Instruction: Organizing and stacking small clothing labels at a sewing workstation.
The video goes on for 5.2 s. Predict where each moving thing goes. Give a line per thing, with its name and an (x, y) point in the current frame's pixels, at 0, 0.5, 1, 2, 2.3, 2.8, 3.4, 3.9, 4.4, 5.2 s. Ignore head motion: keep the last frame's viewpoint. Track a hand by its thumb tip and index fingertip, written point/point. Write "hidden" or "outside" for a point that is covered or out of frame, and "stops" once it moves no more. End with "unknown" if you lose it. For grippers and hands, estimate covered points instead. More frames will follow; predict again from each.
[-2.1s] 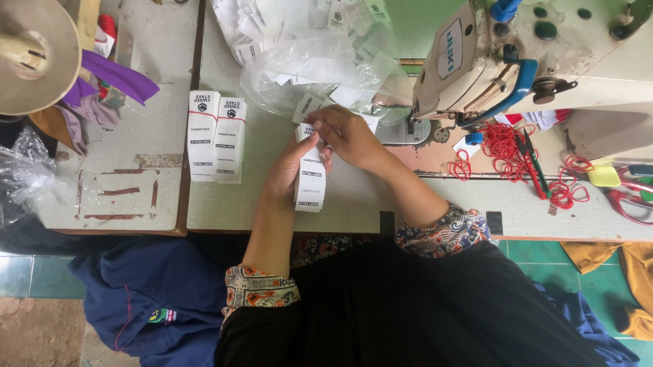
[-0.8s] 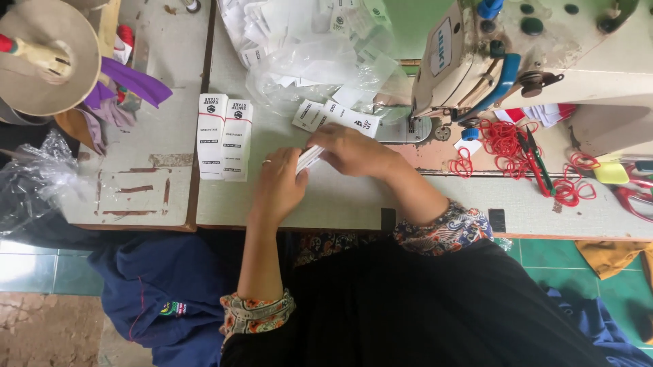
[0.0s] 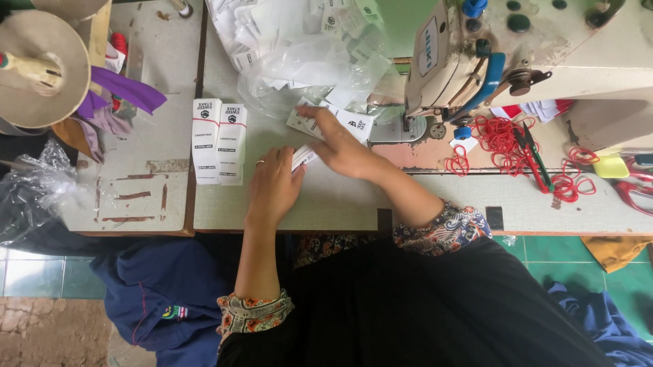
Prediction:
stack of white clothing labels: (302, 158) (299, 151) (308, 166) (292, 158) (284, 150) (284, 153) (285, 152) (285, 152) (285, 151) (296, 153)
white printed clothing label: (349, 120) (349, 120) (349, 120) (327, 131) (325, 128) (322, 126) (322, 127) (317, 130) (319, 132) (317, 136)
left hand: (302, 168)/(292, 158) (300, 160)/(292, 154) (309, 144)/(302, 138) (272, 126)/(300, 126) (257, 125)/(281, 123) (257, 125)/(283, 118) (255, 125)/(285, 115) (255, 124)/(285, 115) (259, 123)/(282, 114) (311, 129)/(300, 118)
right hand: (313, 142)/(300, 115) (305, 126)/(301, 94) (305, 139)/(297, 134) (333, 121)/(336, 112) (343, 152)/(355, 129) (346, 141)/(344, 122) (347, 138)/(348, 117) (348, 137)/(342, 120) (337, 125)/(332, 118) (315, 129)/(316, 107)

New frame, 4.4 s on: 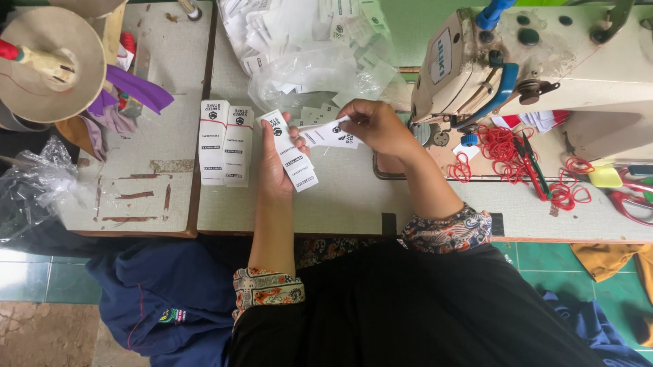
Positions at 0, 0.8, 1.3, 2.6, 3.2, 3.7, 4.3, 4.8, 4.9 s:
stack of white clothing labels: (290, 152) (303, 154) (302, 154) (315, 167) (309, 166) (292, 149) (288, 159) stops
white printed clothing label: hidden hidden hidden hidden hidden (341, 124) (330, 130) stops
left hand: (265, 123)/(289, 115) (318, 130)/(307, 120) (316, 126)/(306, 115) (311, 133)/(335, 138) (293, 127)/(315, 123) (250, 128)/(269, 117) (257, 127)/(273, 119) stops
right hand: (344, 127)/(338, 121) (322, 130)/(323, 109) (320, 134)/(315, 117) (329, 113)/(323, 103) (320, 126)/(316, 106) (308, 153)/(298, 124) (350, 140)/(347, 115) (352, 133)/(345, 119) (348, 128)/(338, 116)

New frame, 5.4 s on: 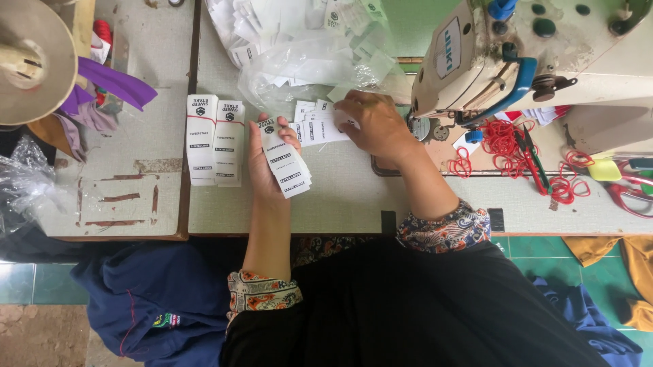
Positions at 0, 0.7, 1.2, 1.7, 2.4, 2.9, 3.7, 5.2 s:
stack of white clothing labels: (283, 157) (287, 158) (310, 179) (288, 158) (293, 162) (308, 177) (291, 163) (304, 173)
white printed clothing label: (324, 129) (324, 131) (316, 165) hidden hidden hidden hidden hidden
white printed clothing label: hidden hidden hidden (329, 126) (329, 128) (314, 162) hidden hidden
white printed clothing label: hidden hidden hidden hidden hidden hidden (329, 126) (309, 142)
left hand: (252, 124)/(266, 114) (260, 123)/(273, 114) (302, 128)/(326, 127) (254, 121)/(272, 111) (271, 122)/(283, 118) (293, 123)/(320, 124) (260, 123)/(276, 116) (309, 136)/(296, 126)
right hand: (343, 124)/(335, 108) (336, 127)/(330, 123) (312, 147)/(305, 126) (350, 131)/(343, 116) (348, 132)/(345, 122) (312, 152)/(303, 129) (353, 131)/(348, 115) (333, 127)/(324, 102)

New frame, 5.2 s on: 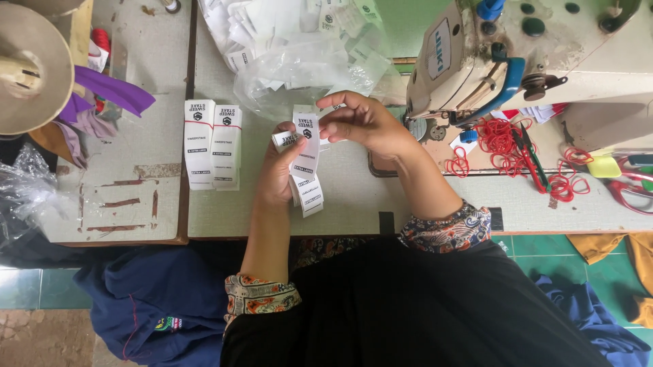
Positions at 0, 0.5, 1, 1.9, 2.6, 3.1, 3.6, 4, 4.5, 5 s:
stack of white clothing labels: (301, 176) (302, 175) (303, 176) (290, 149) (280, 159) (287, 162) (290, 161) (292, 161) (299, 167) (294, 161)
white printed clothing label: (305, 146) (309, 148) (302, 165) hidden hidden hidden hidden hidden hidden hidden
white printed clothing label: hidden hidden hidden (323, 119) (319, 131) (312, 151) (312, 151) (314, 149) (340, 151) hidden
left hand: (305, 140)/(292, 130) (307, 141)/(293, 130) (274, 128)/(300, 124) (260, 124)/(260, 115) (249, 130)/(262, 119) (254, 127)/(274, 117) (262, 126)/(277, 117) (264, 126)/(280, 117) (272, 124)/(296, 120) (263, 128)/(277, 118)
right hand: (328, 130)/(319, 105) (324, 127)/(315, 108) (310, 161)/(295, 124) (305, 178)/(288, 135) (338, 121)/(348, 104) (339, 112)/(336, 104) (315, 149)/(325, 134) (317, 146)/(323, 127) (332, 127)/(324, 112) (349, 116)/(342, 103)

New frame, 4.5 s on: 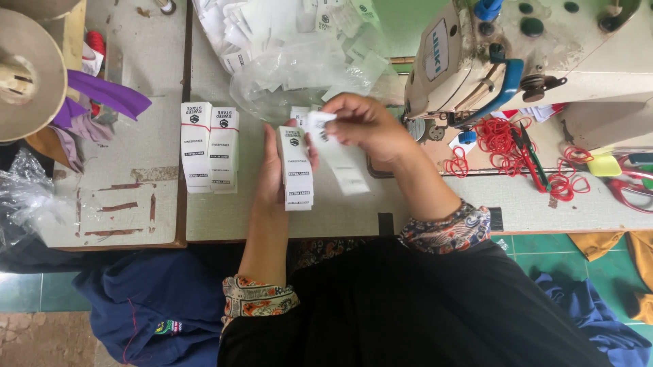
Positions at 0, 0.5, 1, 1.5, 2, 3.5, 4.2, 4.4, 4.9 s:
stack of white clothing labels: (297, 168) (292, 163) (282, 162) (284, 162) (299, 171) (280, 162) (288, 163) (295, 166) (307, 184)
white printed clothing label: hidden (321, 133) (321, 129) (320, 131) (326, 168) hidden hidden hidden hidden
white printed clothing label: hidden hidden hidden hidden hidden (325, 128) (321, 125) (315, 122) (310, 169)
left hand: (269, 125)/(294, 121) (260, 130)/(274, 119) (257, 131)/(266, 120) (260, 128)/(268, 119) (283, 128)/(302, 122) (250, 132)/(262, 122) (262, 130)/(272, 121) (275, 130)/(284, 124) (299, 138)/(320, 139)
right hand: (330, 129)/(321, 113) (347, 117)/(340, 103) (349, 138)/(347, 120) (348, 134)/(344, 119) (322, 136)/(315, 118) (355, 138)/(353, 114) (349, 120)/(342, 114) (339, 126)/(331, 122) (313, 142)/(308, 133)

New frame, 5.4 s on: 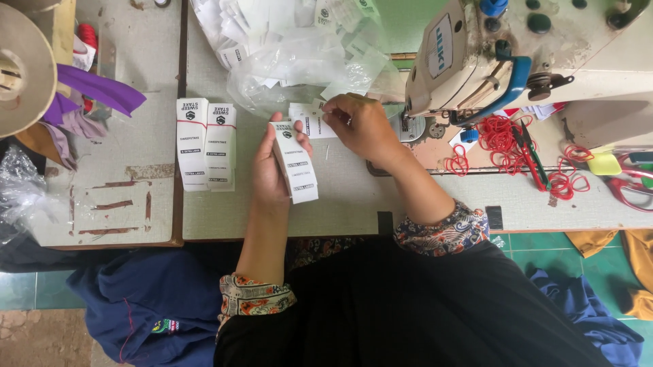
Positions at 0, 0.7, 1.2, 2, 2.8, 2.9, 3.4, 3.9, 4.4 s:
stack of white clothing labels: (295, 162) (282, 162) (277, 161) (285, 162) (291, 164) (281, 161) stops
left hand: (270, 125)/(283, 116) (250, 127)/(266, 117) (245, 128)/(259, 116) (258, 125)/(270, 121) (271, 128)/(281, 113) (253, 129)/(262, 112) (246, 128)/(259, 119) stops
right hand: (330, 116)/(325, 110) (353, 133)/(348, 109) (351, 132)/(349, 115) (338, 122)/(336, 114) (331, 112)/(326, 102) (348, 112)/(341, 105) (355, 134)/(350, 115) (353, 131)/(347, 111) (343, 120)/(338, 116)

